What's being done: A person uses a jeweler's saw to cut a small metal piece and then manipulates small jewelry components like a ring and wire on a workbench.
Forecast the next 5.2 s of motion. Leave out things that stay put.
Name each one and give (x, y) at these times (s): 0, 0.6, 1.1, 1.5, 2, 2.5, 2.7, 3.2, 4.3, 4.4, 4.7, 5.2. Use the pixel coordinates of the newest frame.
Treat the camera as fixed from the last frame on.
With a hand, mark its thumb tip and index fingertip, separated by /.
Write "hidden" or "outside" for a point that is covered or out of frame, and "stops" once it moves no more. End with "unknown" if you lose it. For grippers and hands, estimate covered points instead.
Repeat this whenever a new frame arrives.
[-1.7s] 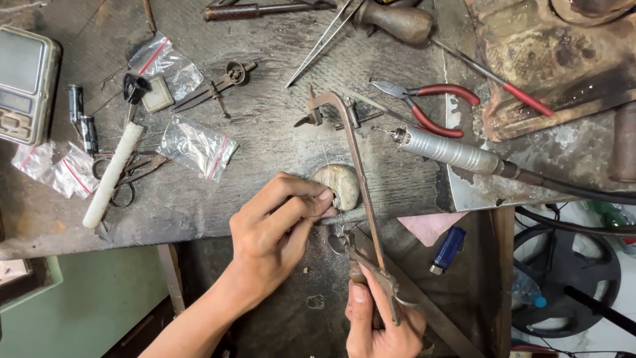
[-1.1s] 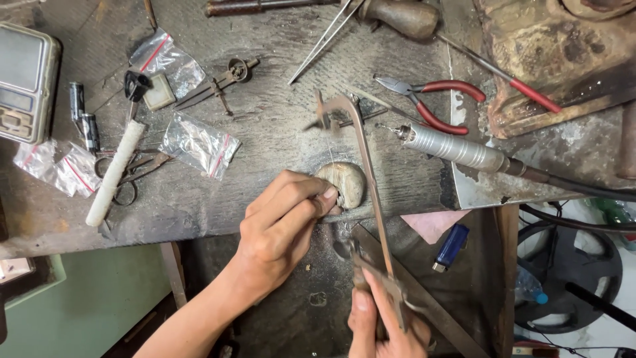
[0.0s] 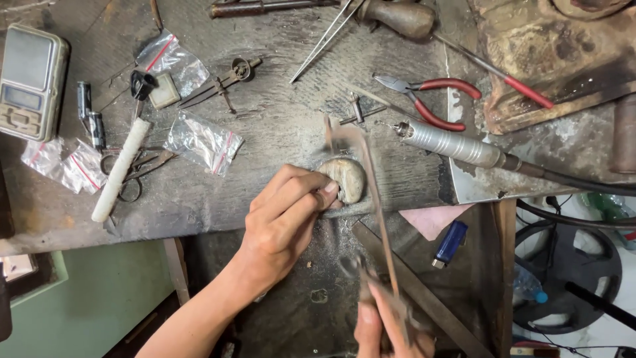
jeweler's saw: (383, 229) (383, 230) (374, 230) (314, 227) (295, 238) (295, 229) (297, 230) (382, 232) (384, 210) (390, 232) (387, 235) (378, 211)
right hand: (370, 298)/(372, 283) (365, 297)/(364, 278) (361, 292)/(361, 275) (356, 282)/(357, 261) (349, 288)/(351, 267) (350, 285)/(351, 265) (351, 290)/(355, 269) (366, 297)/(363, 276) (367, 290)/(364, 271) (370, 299)/(366, 281) (370, 300)/(366, 282) (364, 289)/(361, 268)

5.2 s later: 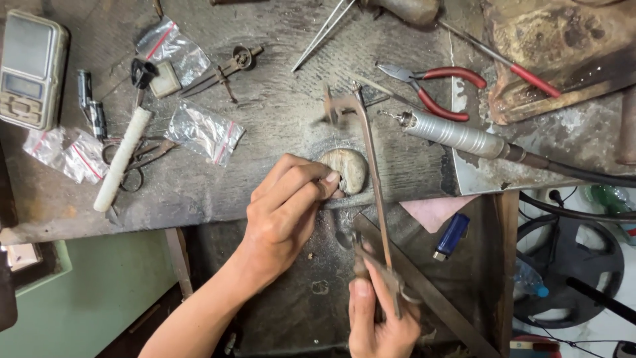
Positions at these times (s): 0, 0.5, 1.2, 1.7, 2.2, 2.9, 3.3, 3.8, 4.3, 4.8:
jeweler's saw: (380, 204) (376, 211) (377, 204) (377, 202) (381, 224) (378, 204) (374, 225) (372, 206) (387, 206) (379, 202)
right hand: (365, 281)/(362, 261) (366, 285)/(365, 264) (366, 280)/(364, 259) (365, 285)/(363, 265) (368, 299)/(365, 274) (360, 291)/(361, 266) (359, 295)/(357, 272) (357, 288)/(359, 261) (372, 284)/(370, 261) (365, 280)/(365, 258)

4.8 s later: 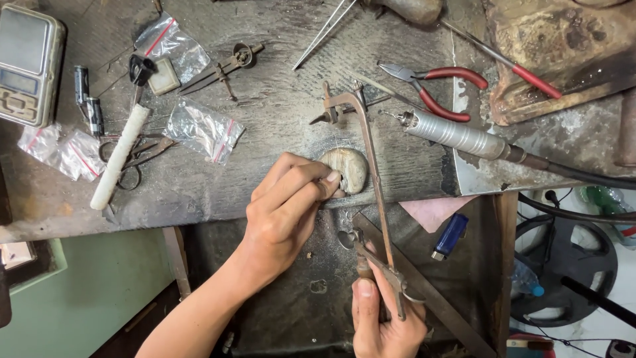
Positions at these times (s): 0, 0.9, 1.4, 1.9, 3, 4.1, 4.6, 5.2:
jeweler's saw: (381, 204) (385, 217) (414, 189) (406, 180) (392, 213) (359, 212) (362, 218) (308, 210)
right hand: (366, 282)/(366, 259) (367, 289)/(366, 272) (375, 280)/(372, 242) (368, 269)/(364, 235) (362, 292)/(364, 269) (352, 287)/(360, 261) (357, 295)/(359, 269) (358, 276)/(362, 252)

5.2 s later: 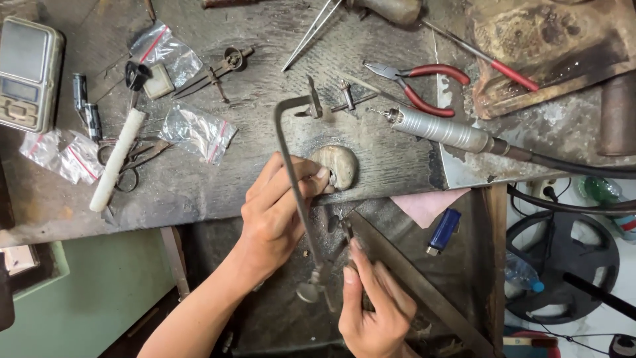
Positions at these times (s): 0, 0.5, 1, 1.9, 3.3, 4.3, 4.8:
jeweler's saw: (301, 207) (284, 204) (289, 218) (292, 218) (284, 201) (294, 232) (297, 214)
left hand: (325, 185)/(320, 186) (320, 180)/(317, 187) (321, 177)/(316, 189) (326, 174)/(304, 195) (326, 175)/(321, 183) stops
right hand: (350, 269)/(354, 246) (340, 266)/(348, 246) (335, 276)/(345, 258) (336, 276)/(343, 261) (346, 266)/(353, 244) (352, 286)/(358, 263) (356, 279)/(358, 254)

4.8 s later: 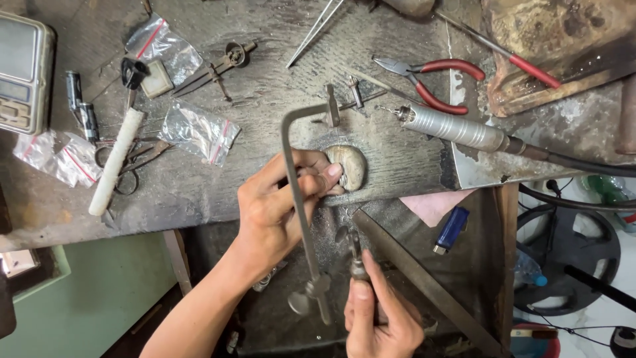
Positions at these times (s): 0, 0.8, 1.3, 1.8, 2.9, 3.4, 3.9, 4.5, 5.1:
jeweler's saw: (301, 217) (358, 210) (385, 219) (392, 233) (445, 209) (461, 195) (461, 196) (455, 200) (426, 210)
small silver ring: (341, 178) (338, 179) (337, 180) (337, 180) (333, 179) (334, 179) (331, 185) (269, 184) (269, 184)
left hand: (336, 180)/(330, 183) (332, 176)/(318, 192) (331, 176)/(313, 196) (332, 177)/(314, 194) (329, 185)/(322, 184) (326, 184)/(326, 187) (331, 196)/(325, 186) (254, 226)/(246, 232) (93, 188)/(79, 171)
right hand: (363, 283)/(364, 257) (378, 280)/(366, 273) (374, 289)/(364, 258) (373, 292)/(361, 301) (404, 281)/(391, 248) (401, 279)/(384, 257) (399, 282)/(384, 260) (394, 286)/(389, 251) (380, 292)/(383, 268)

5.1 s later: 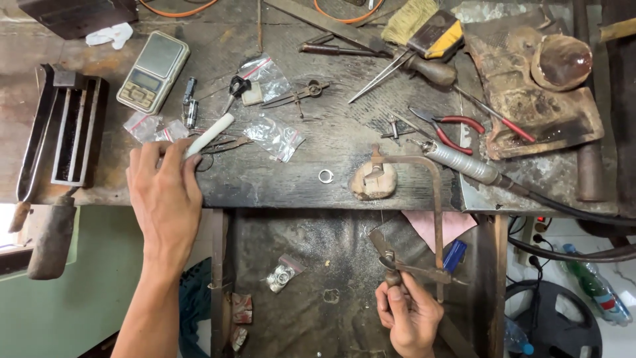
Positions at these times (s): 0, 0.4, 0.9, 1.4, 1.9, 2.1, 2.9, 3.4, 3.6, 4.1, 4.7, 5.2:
jeweler's saw: (437, 224) (396, 238) (382, 243) (359, 252) (441, 222) (434, 223) (364, 200) (363, 207) (359, 211) (350, 202) (337, 212) (337, 210)
small silver ring: (325, 176) (325, 176) (325, 176) (325, 176) (329, 172) (371, 178) (378, 182) stops
white wax stick: (202, 141) (327, 255) (292, 222) (289, 214) (162, 114) stops
left hand: (193, 154)/(188, 139) (314, 267)/(322, 256) (286, 234)/(297, 227) (277, 219)/(288, 216) (337, 189)/(345, 167) (376, 183)/(377, 169) (378, 178)/(378, 178) (383, 179)/(380, 174) (380, 181)/(381, 172) (371, 180)/(380, 174) (375, 175)/(376, 179) (374, 176)/(377, 178)
right hand: (393, 293)/(398, 270) (373, 296)/(375, 273) (364, 298)/(364, 277) (364, 303)/(366, 281) (399, 302)/(415, 266) (408, 294)/(419, 262) (390, 252)/(393, 237) (386, 258)/(386, 240) (384, 261)/(384, 243) (383, 255)/(381, 239) (377, 261)/(375, 246) (377, 262)/(377, 245)

